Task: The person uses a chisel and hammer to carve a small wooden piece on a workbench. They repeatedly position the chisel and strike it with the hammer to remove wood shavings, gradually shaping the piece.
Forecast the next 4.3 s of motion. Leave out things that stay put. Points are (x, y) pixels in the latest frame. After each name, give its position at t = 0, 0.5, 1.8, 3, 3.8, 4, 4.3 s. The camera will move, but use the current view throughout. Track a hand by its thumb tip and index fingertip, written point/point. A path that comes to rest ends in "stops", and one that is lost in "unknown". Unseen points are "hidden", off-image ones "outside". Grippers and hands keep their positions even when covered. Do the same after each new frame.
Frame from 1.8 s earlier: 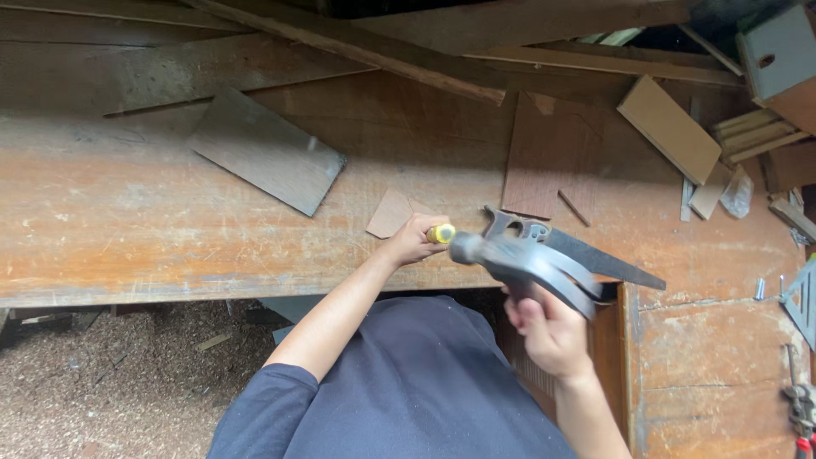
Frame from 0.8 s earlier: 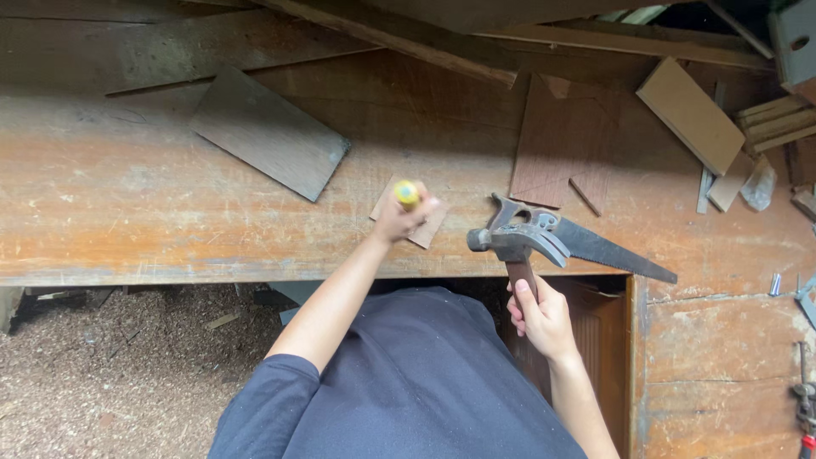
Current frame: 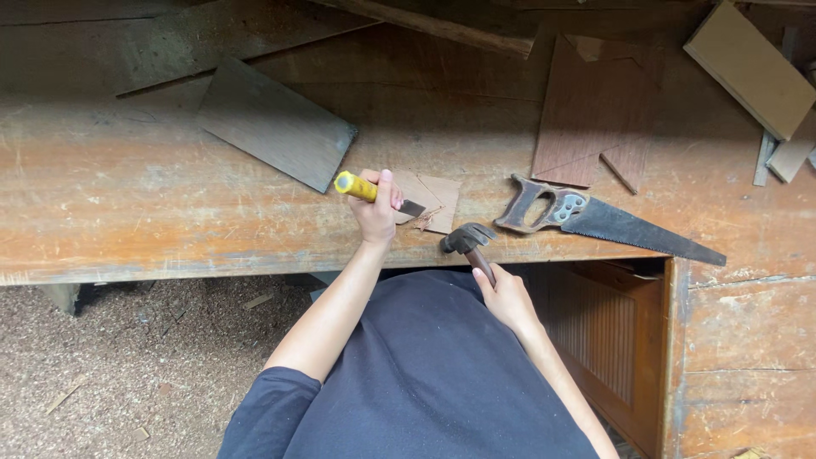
claw hammer with wooden handle: (474, 250) (471, 255) (501, 232) (476, 242) (483, 244) (477, 242) (526, 231)
yellow-handled chisel: (376, 194) (402, 199) (422, 205) (419, 222) (430, 220) (425, 216) (433, 213)
small square plywood piece: (426, 204) (391, 211) stops
left hand: (386, 173)/(384, 187) (428, 190)/(421, 201) (453, 209)/(441, 220) (449, 224)/(437, 223) (456, 222)/(442, 221) (453, 218)/(441, 217) (454, 215)/(448, 213)
right hand: (476, 271)/(482, 276) (477, 272)/(485, 274) (503, 259)/(507, 254) (489, 281)/(494, 256) (493, 281)/(499, 255) (485, 277)/(492, 246) (533, 274)/(523, 263)

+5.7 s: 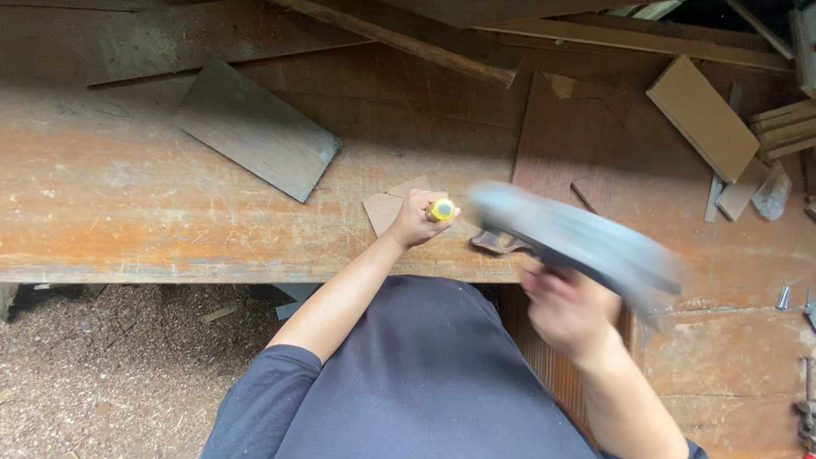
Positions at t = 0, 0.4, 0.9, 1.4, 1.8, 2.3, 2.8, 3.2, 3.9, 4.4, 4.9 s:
claw hammer with wooden handle: (567, 245) (478, 221) (511, 210) (508, 232) (480, 231) (468, 236) (636, 268) (501, 235) (646, 262) (487, 221) (660, 288)
yellow-handled chisel: (437, 212) (420, 207) (398, 198) (354, 181) (355, 180) (402, 195) (431, 202) (428, 207) (434, 208) (427, 207) (433, 210)
small square plywood piece: (394, 208) (394, 208) (394, 208) (403, 213) (404, 212) (412, 208) (396, 200) stops
left hand: (458, 215)/(446, 216) (450, 218)/(451, 210) (423, 197)/(413, 206) (354, 159)/(349, 174) (348, 155)/(346, 171) (431, 196)/(420, 206) (455, 198)/(439, 212) (455, 215)/(444, 211) (453, 214)/(440, 216) (446, 219)/(447, 212) (450, 217)/(441, 215)
right hand: (541, 268)/(532, 251) (483, 253)/(492, 235) (515, 250)/(522, 230) (510, 266)/(511, 260) (483, 253)/(486, 263) (472, 256)/(475, 259) (598, 305)/(584, 271) (503, 278)/(514, 258) (583, 293)/(580, 269) (490, 259)/(499, 241) (565, 289)/(568, 258)

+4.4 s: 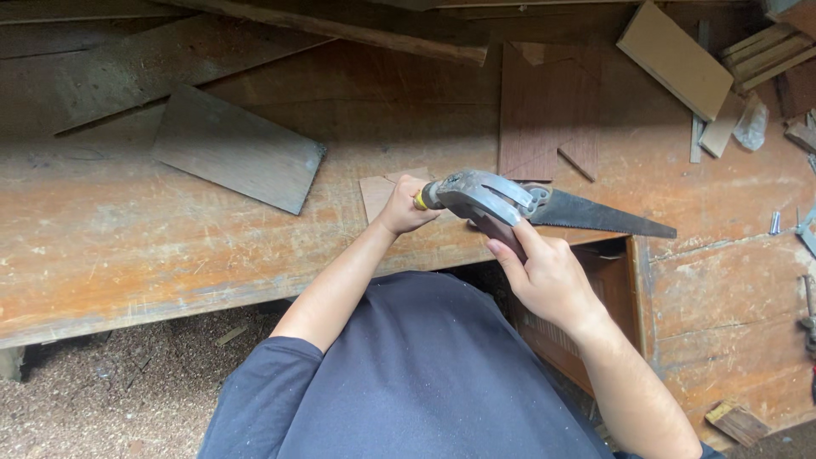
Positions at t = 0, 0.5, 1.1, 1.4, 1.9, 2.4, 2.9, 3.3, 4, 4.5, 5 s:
claw hammer with wooden handle: (483, 207) (665, 251) (508, 198) (668, 250) (481, 202) (509, 205) (474, 223) (463, 216) (469, 215) (466, 218) (460, 218)
yellow-handled chisel: (421, 200) (427, 202) (426, 203) (427, 204) (418, 203) (356, 172) (355, 168) (355, 166) (358, 170) (365, 164) (376, 167)
small square plywood piece: (388, 198) (388, 198) (388, 198) (388, 198) (388, 198) (401, 200) (404, 197) (404, 197) (404, 199) (403, 198) (415, 188)
left hand: (441, 209)/(441, 202) (445, 206)/(436, 206) (447, 206)/(439, 206) (448, 208)/(433, 210) (444, 212)/(439, 204) (362, 155)/(354, 168) (352, 144)/(347, 158) (350, 138)/(347, 153) (346, 143)/(343, 147) (364, 138)/(361, 143) (383, 145)/(380, 162)
right hand: (492, 245)/(498, 225) (571, 266)/(570, 234) (513, 248)/(517, 217) (568, 273)/(570, 250) (489, 244)/(494, 219) (512, 244)/(516, 249) (480, 248)/(484, 255) (470, 239)/(471, 246) (472, 236)/(476, 242) (470, 239)/(472, 245) (465, 239)/(470, 238)

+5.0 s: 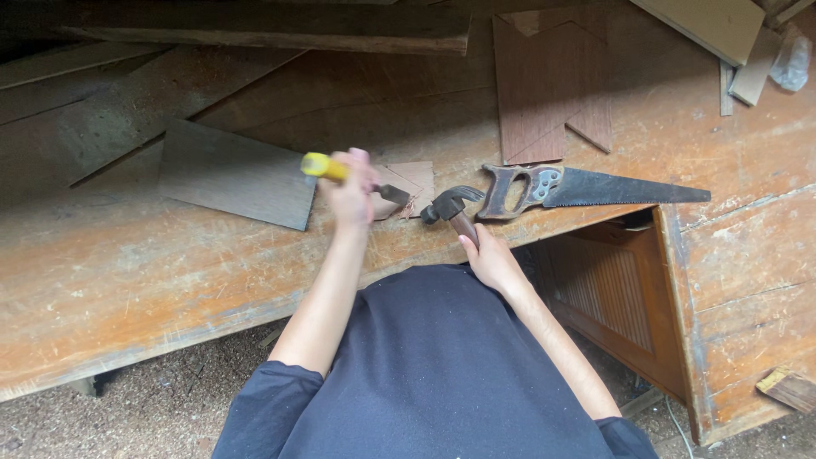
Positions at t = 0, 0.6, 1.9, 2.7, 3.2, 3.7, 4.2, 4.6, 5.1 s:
claw hammer with wooden handle: (456, 214) (456, 215) (440, 215) (462, 213) (497, 199) (466, 216) (458, 212) (452, 213) (448, 214)
yellow-handled chisel: (353, 179) (369, 191) (406, 197) (417, 202) (408, 190) (346, 172) (358, 177) (369, 198) (380, 205)
left hand: (357, 155)/(357, 172) (388, 176)/(382, 188) (438, 210)/(433, 200) (439, 215)/(434, 206) (429, 193)/(420, 198) (341, 146)/(341, 153) (367, 154)/(362, 164) (391, 190)/(384, 201) (415, 197)/(410, 208)
right hand: (461, 237)/(470, 234) (462, 235)/(469, 230) (467, 253)/(480, 237) (490, 259)/(500, 234) (499, 246)/(507, 237) (472, 245)/(480, 244) (465, 236)/(473, 234) (460, 239)/(471, 234) (459, 239)/(472, 235)

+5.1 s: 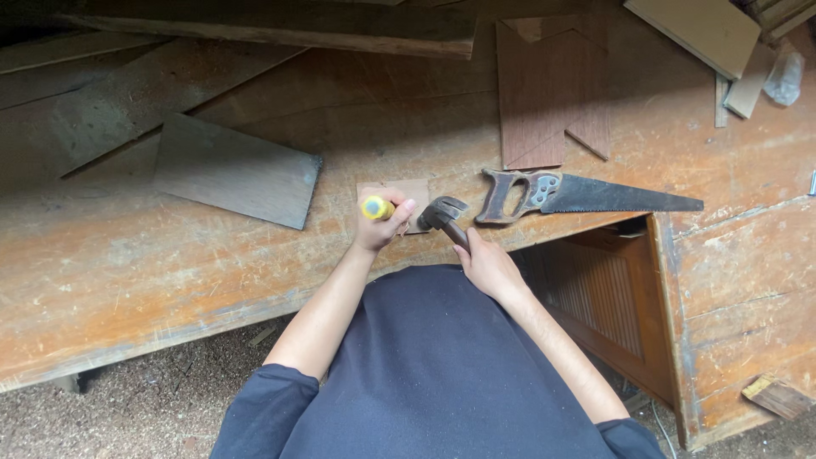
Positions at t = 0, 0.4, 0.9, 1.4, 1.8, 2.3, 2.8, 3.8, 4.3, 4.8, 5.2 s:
claw hammer with wooden handle: (446, 221) (445, 220) (464, 215) (560, 272) (470, 231) (726, 346) (490, 220) (468, 238) (470, 255) (576, 399) (495, 232)
yellow-handled chisel: (379, 210) (395, 201) (420, 209) (425, 211) (415, 210) (429, 211) (430, 217) (422, 214) (416, 211) (420, 214) (406, 208)
left hand: (414, 203)/(409, 214) (426, 195)/(420, 203) (445, 203)/(433, 208) (447, 212)/(439, 206) (441, 211)/(437, 205) (449, 209)/(437, 210) (447, 219)/(449, 207) (446, 221)/(442, 210) (437, 219)/(436, 209) (434, 220)/(430, 212) (427, 207)/(419, 208)
right hand: (457, 246)/(469, 242) (456, 247)/(467, 242) (465, 236)/(470, 231) (510, 274)/(516, 245) (473, 267)/(476, 237) (659, 352)/(627, 319) (493, 260)/(505, 226) (470, 278)/(482, 250) (464, 292)/(471, 271) (522, 370)/(511, 316) (488, 268)/(486, 250)

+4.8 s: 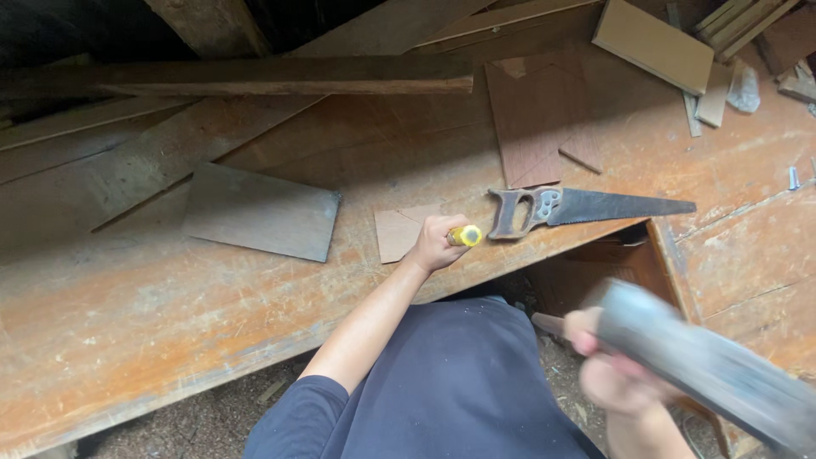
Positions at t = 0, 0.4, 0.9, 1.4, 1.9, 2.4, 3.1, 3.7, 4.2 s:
claw hammer with wooden handle: (689, 363) (552, 236) (569, 201) (508, 215) (524, 208) (605, 238) (590, 198) (481, 243) (716, 208)
yellow-handled chisel: (462, 236) (446, 232) (438, 230) (440, 227) (442, 228) stops
left hand: (475, 240)/(471, 232) (466, 228)/(458, 231) (460, 220)/(451, 228) (460, 225)/(453, 223) (463, 227)/(462, 214) (467, 231)/(456, 232) stops
right hand: (628, 347)/(599, 303) (551, 270)/(544, 254) (582, 236)/(569, 237) (543, 238)/(545, 223) (549, 237)/(545, 218) (551, 264)/(551, 240) (614, 241)/(591, 227) (512, 269)/(513, 252) (654, 265)/(630, 244)

